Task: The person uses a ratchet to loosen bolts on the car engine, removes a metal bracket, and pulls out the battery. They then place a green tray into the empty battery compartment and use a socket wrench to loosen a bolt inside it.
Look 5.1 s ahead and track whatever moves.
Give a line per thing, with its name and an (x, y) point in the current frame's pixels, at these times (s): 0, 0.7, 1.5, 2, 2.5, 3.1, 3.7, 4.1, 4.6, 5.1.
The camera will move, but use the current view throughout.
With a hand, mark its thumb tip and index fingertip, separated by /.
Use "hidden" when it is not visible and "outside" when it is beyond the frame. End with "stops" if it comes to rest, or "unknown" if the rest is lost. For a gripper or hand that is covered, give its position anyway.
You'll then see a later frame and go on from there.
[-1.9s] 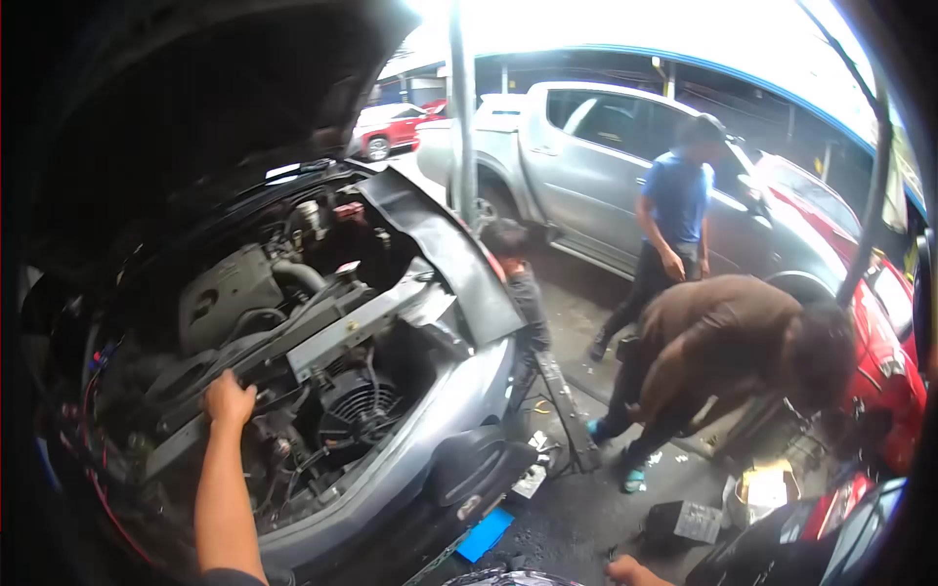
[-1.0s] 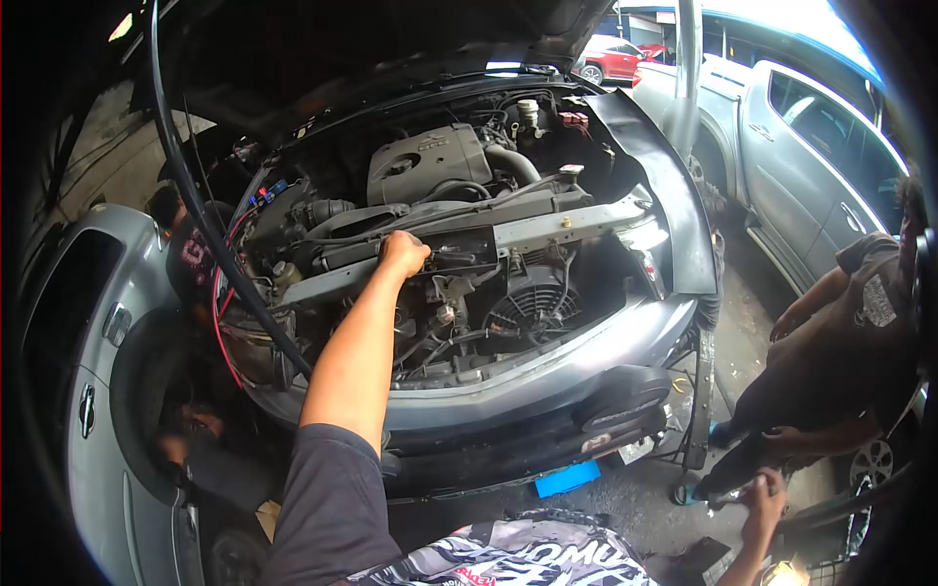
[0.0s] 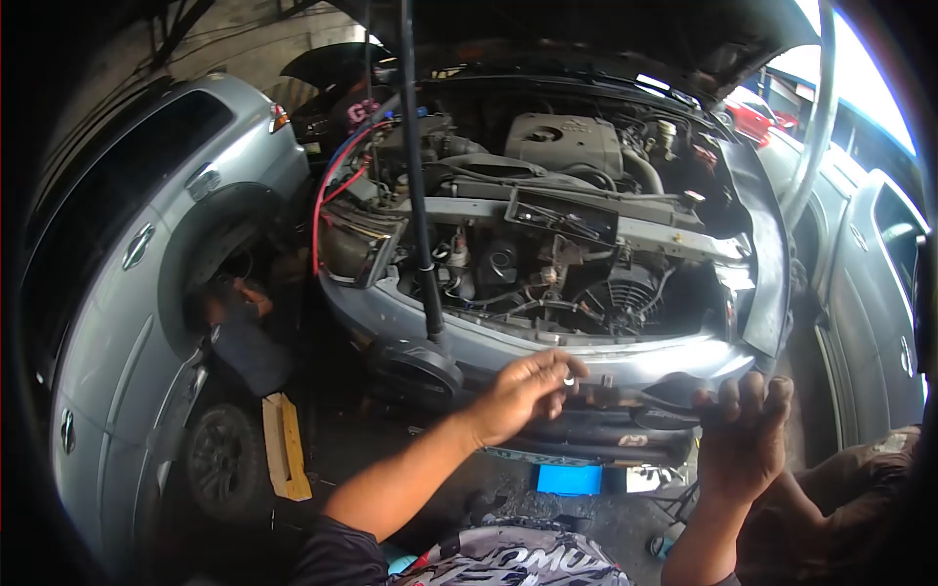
ratchet wrench: (660, 400) (436, 454) (259, 303) (276, 273) (290, 252) (287, 224) (332, 185) (325, 227) (350, 210) (416, 147)
small metal socket: (570, 382) (387, 365) (262, 341) (274, 291) (285, 252) (293, 217) (337, 177) (346, 190) (358, 207) hidden
left hand: (564, 369)/(583, 373) (422, 468)/(428, 461) (265, 352)/(274, 306) (323, 291)/(344, 293) (303, 267)/(306, 281) (317, 237)/(322, 249) (315, 167)/(337, 161) (328, 212)/(342, 215) (349, 187)/(354, 189) (411, 155)/(422, 157)
right hand: (789, 410)/(778, 388) (483, 362)/(473, 336) (263, 224)/(270, 224) (235, 254)/(245, 250) (274, 216)/(284, 225) (251, 207)/(258, 197) (336, 195)/(356, 204) (320, 235)/(326, 237) (339, 242)/(349, 236) (411, 138)/(417, 140)

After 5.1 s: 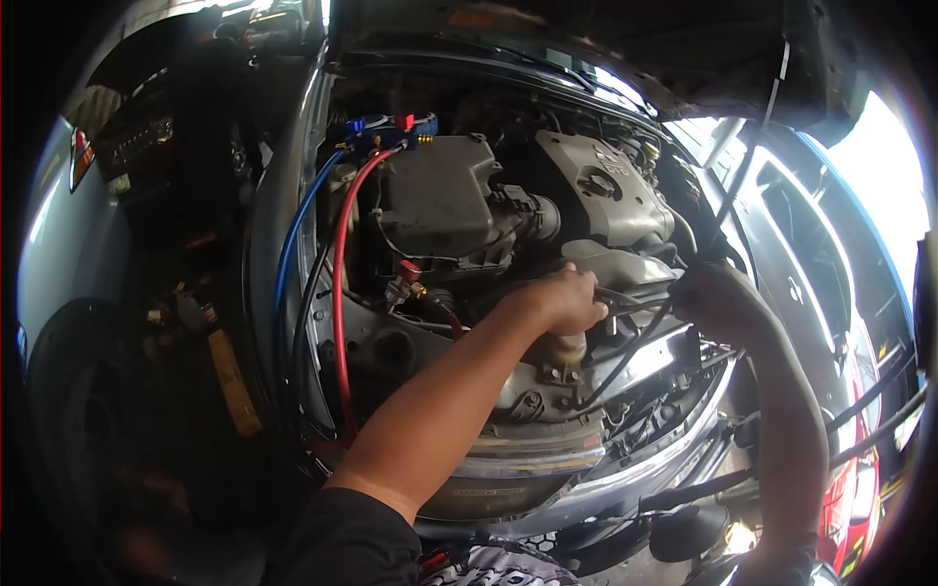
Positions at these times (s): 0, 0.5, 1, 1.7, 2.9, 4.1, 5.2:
ratchet wrench: (648, 303) (612, 303) (596, 286) (621, 289) (604, 302) (598, 309) hidden
left hand: (603, 301)/(589, 289) (587, 338)/(583, 334) (598, 331)/(592, 326) (617, 319)/(606, 325) (606, 329)/(591, 325) (590, 334)/(592, 338) (585, 337)/(587, 341)
right hand: (687, 310)/(684, 307) (638, 303)/(636, 301) (596, 268)/(595, 259) (638, 277)/(639, 266) (604, 294)/(610, 284) (574, 248)/(580, 229) (621, 279)/(624, 260)

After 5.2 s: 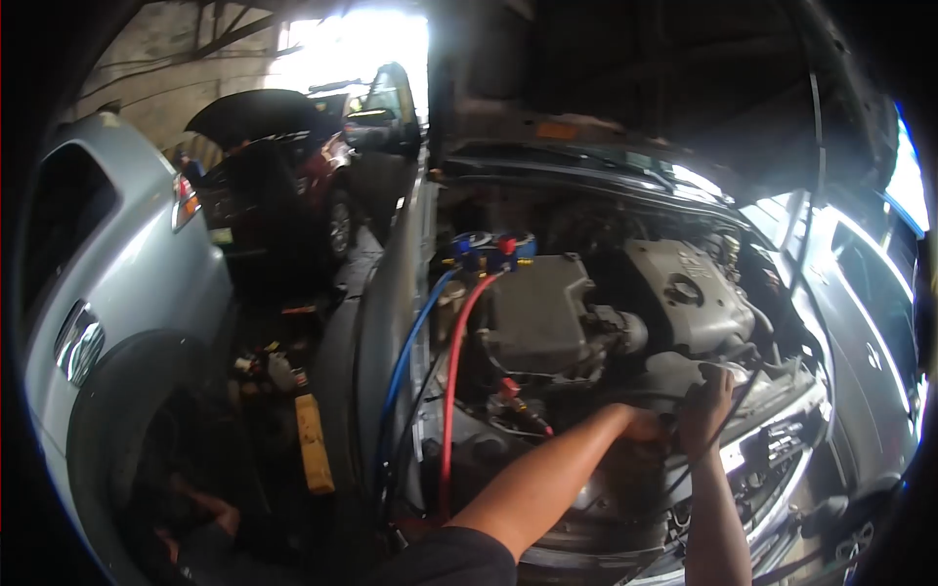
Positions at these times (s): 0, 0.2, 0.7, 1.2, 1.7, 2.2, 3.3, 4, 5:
ratchet wrench: hidden hidden hidden hidden hidden hidden (669, 406) (681, 407) (698, 411)
right hand: (695, 392)/(698, 375) (700, 393)/(700, 379) (674, 413)/(679, 405) (687, 396)/(697, 395) (688, 399)/(697, 391) (684, 407)/(693, 401) (666, 425)/(679, 412) (675, 411)/(690, 401) (695, 394)/(697, 391)

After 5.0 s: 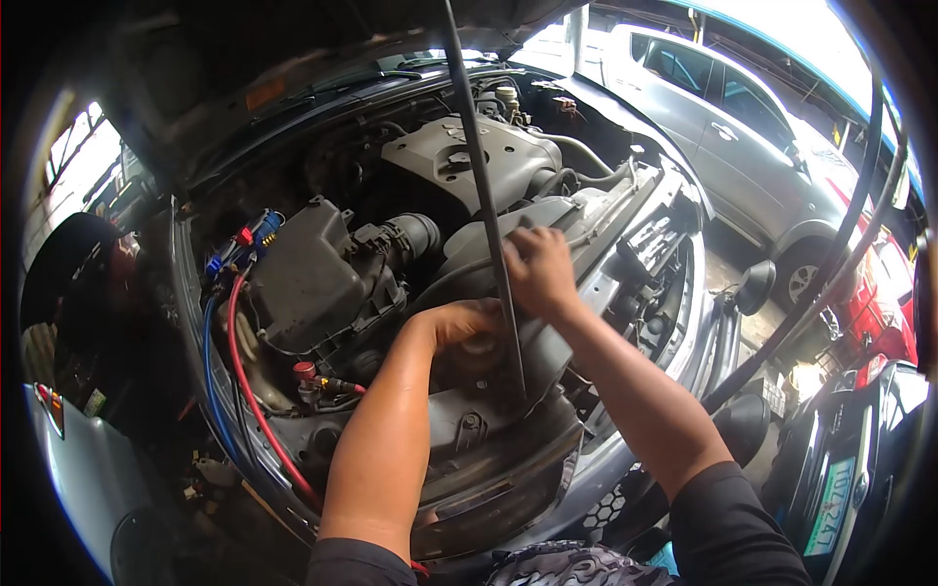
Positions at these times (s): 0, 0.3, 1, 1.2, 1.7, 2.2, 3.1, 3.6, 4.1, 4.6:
ratchet wrench: (516, 271) (507, 278) (486, 273) (518, 264) (610, 251) (826, 507) outside outside stops
left hand: (508, 335)/(514, 317) (514, 333)/(518, 320) (503, 329)/(512, 320) (517, 330)/(519, 318) (524, 308)/(503, 329) (481, 324)/(484, 328) (453, 322)/(464, 329) (451, 321)/(457, 326) (445, 323)/(449, 325) (460, 326)/(462, 324)
right hand: (495, 258)/(499, 253) (501, 267)/(505, 255) (483, 299)/(474, 277) (514, 257)/(503, 218) (604, 240)/(643, 174) (842, 491)/(865, 453) outside outside stops

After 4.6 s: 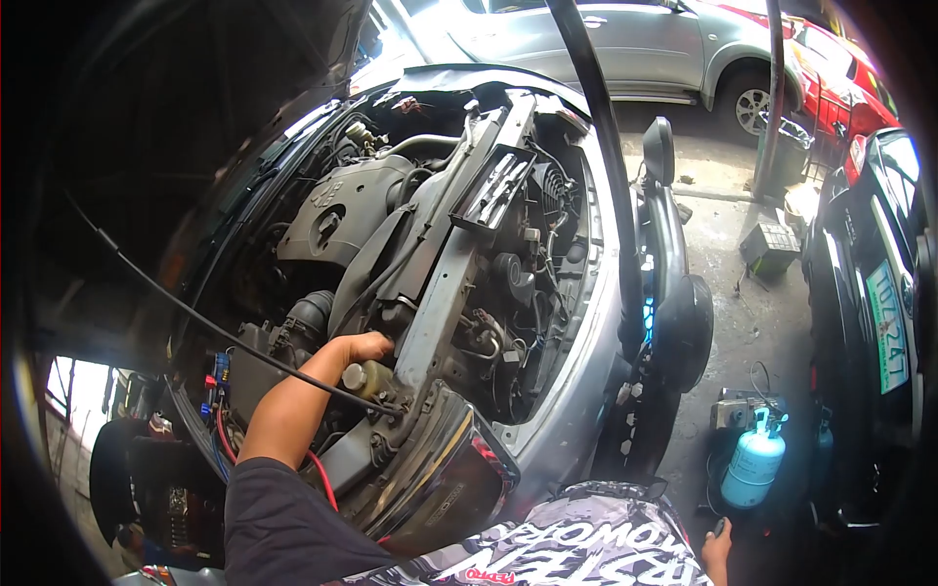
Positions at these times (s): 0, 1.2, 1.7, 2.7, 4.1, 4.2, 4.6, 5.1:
ratchet wrench: (720, 527) hidden hidden hidden hidden hidden (740, 497) (780, 417)
left hand: (379, 360)/(382, 357) (391, 359)/(396, 358) (397, 352)/(389, 365) (397, 367)/(391, 375) (391, 367)/(391, 353) (388, 363)/(391, 348) (333, 354)/(335, 336) (452, 481)/(398, 443)
right hand: (709, 537)/(727, 517) (707, 523)/(723, 506) (710, 523)/(726, 505) (714, 516)/(733, 497) (714, 495)/(733, 474) (715, 498)/(734, 479) (732, 504)/(745, 480) (777, 432)/(779, 408)

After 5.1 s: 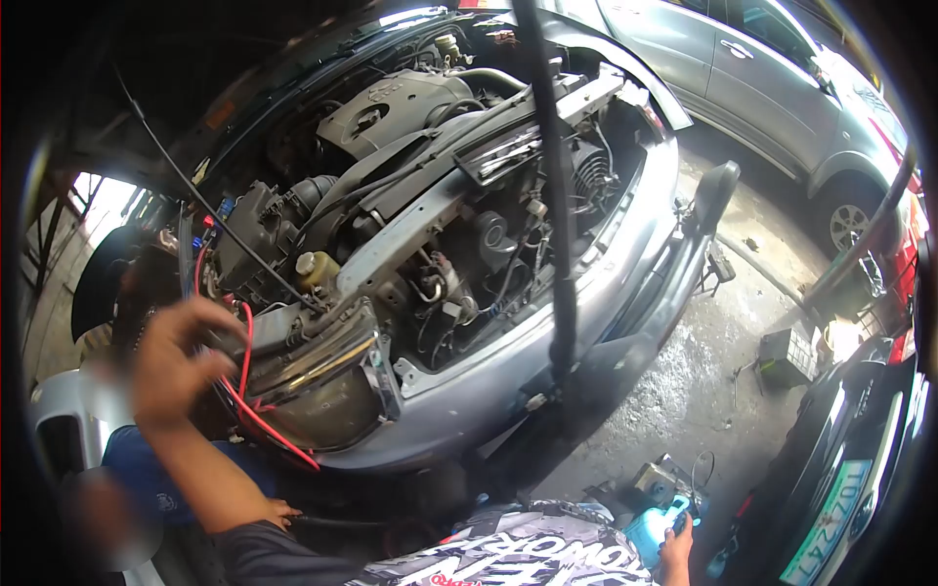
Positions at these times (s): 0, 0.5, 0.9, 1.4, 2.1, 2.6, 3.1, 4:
ratchet wrench: (680, 523) (752, 500) (796, 471) (847, 294) (778, 163) (751, 100) (717, 94) (590, 58)
small metal socket: hidden hidden hidden hidden (760, 170) (732, 100) (676, 82) (588, 66)
left hand: (240, 376)/(239, 332) (739, 189)/(741, 173) (548, 101)/(544, 98) (529, 124)/(524, 121) (649, 81)/(639, 81) (738, 99)/(737, 105) (723, 85)/(711, 89) (590, 76)/(567, 69)
right hand: (669, 534)/(686, 515) (746, 503)/(761, 485) (791, 468)/(806, 453) (840, 291)/(848, 271) (794, 164)/(791, 160) (782, 113)/(770, 105) (728, 114)/(714, 98) (600, 53)/(593, 57)

